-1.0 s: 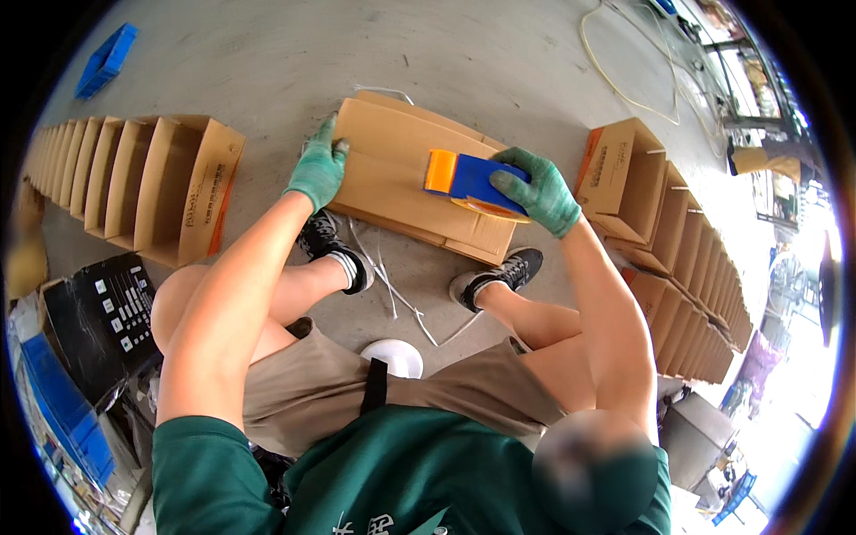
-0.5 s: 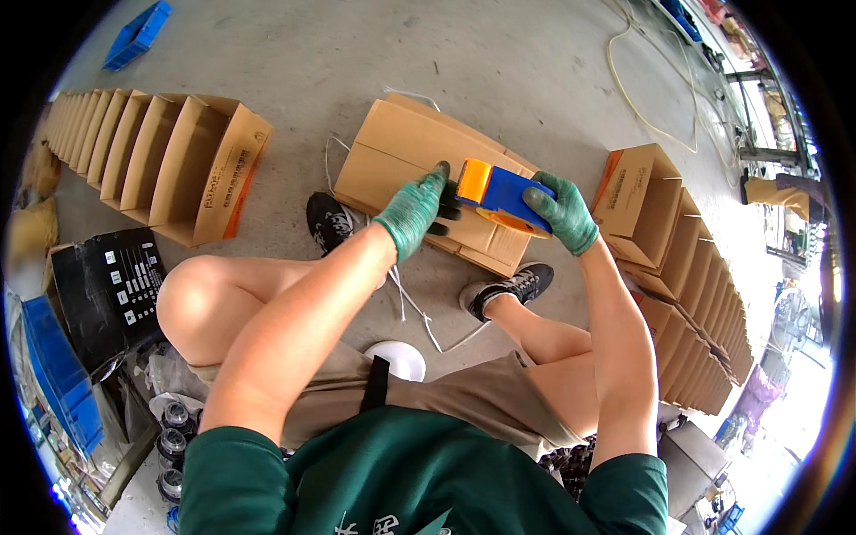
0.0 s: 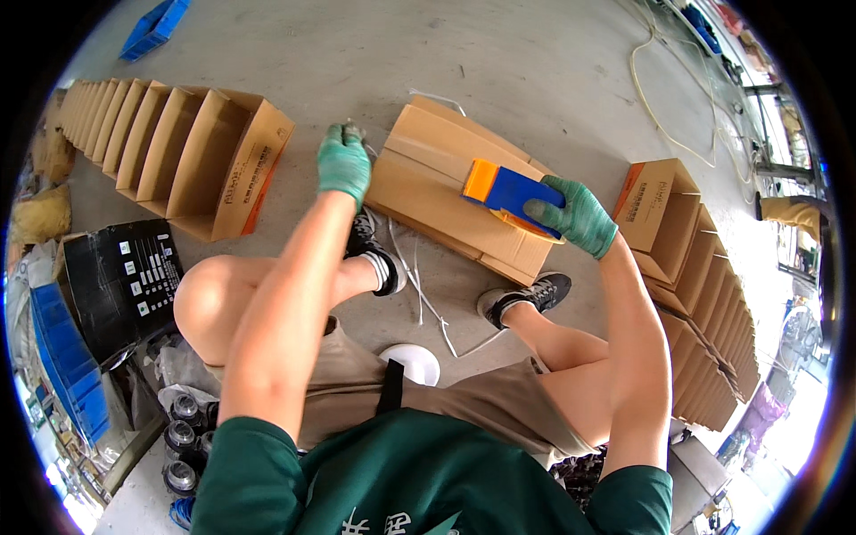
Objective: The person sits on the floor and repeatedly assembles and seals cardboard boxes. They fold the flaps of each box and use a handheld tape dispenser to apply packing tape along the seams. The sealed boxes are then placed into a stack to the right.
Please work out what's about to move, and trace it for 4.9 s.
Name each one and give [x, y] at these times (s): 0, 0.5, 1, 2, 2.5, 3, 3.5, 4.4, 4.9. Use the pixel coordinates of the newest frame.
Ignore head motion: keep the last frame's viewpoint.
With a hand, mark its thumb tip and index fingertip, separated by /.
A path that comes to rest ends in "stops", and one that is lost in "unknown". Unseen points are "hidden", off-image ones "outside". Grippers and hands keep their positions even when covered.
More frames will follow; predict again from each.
blue and orange tape dispenser: [514, 199] [499, 195] [562, 228] [550, 242] [551, 236] [541, 234] stops
brown cardboard box with orange stripe: [457, 190] [454, 186] [465, 189] [460, 185] [452, 195] [452, 185] [678, 206] [639, 338] [639, 338]
left hand: [353, 123]/[361, 132] [373, 152]/[374, 145] [403, 138]/[412, 120] [527, 235]/[548, 219] [553, 241]/[563, 227] [405, 149]/[369, 124] [613, 161]/[627, 126] [515, 213]/[528, 208] [367, 161]/[375, 153]
right hand: [523, 208]/[534, 208] [505, 202]/[519, 200] [568, 230]/[575, 231] [546, 252]/[556, 236] [526, 239]/[528, 223] [517, 211]/[526, 205] [773, 349]/[736, 301] [616, 392]/[606, 384] [653, 338]/[652, 330]

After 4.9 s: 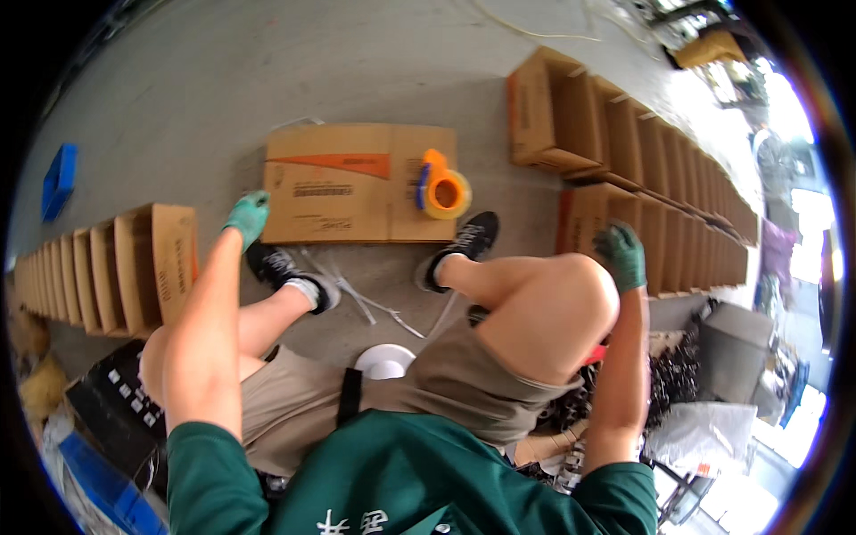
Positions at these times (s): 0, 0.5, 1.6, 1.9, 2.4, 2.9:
blue and orange tape dispenser: [441, 189] [453, 188] [441, 218] stops
brown cardboard box with orange stripe: [358, 183] [367, 188] [291, 161] [304, 174] [296, 191] [334, 182]
left hand: [264, 207]/[268, 197] [281, 205]/[273, 191] [193, 198]/[188, 176] [204, 180]/[183, 171] [195, 183]/[189, 187] [264, 237]/[266, 200]
right hand: [611, 230]/[608, 222] [439, 222]/[435, 199] [417, 161]/[422, 146] [407, 153]/[393, 105] [389, 197]/[375, 185] [405, 196]/[389, 181]

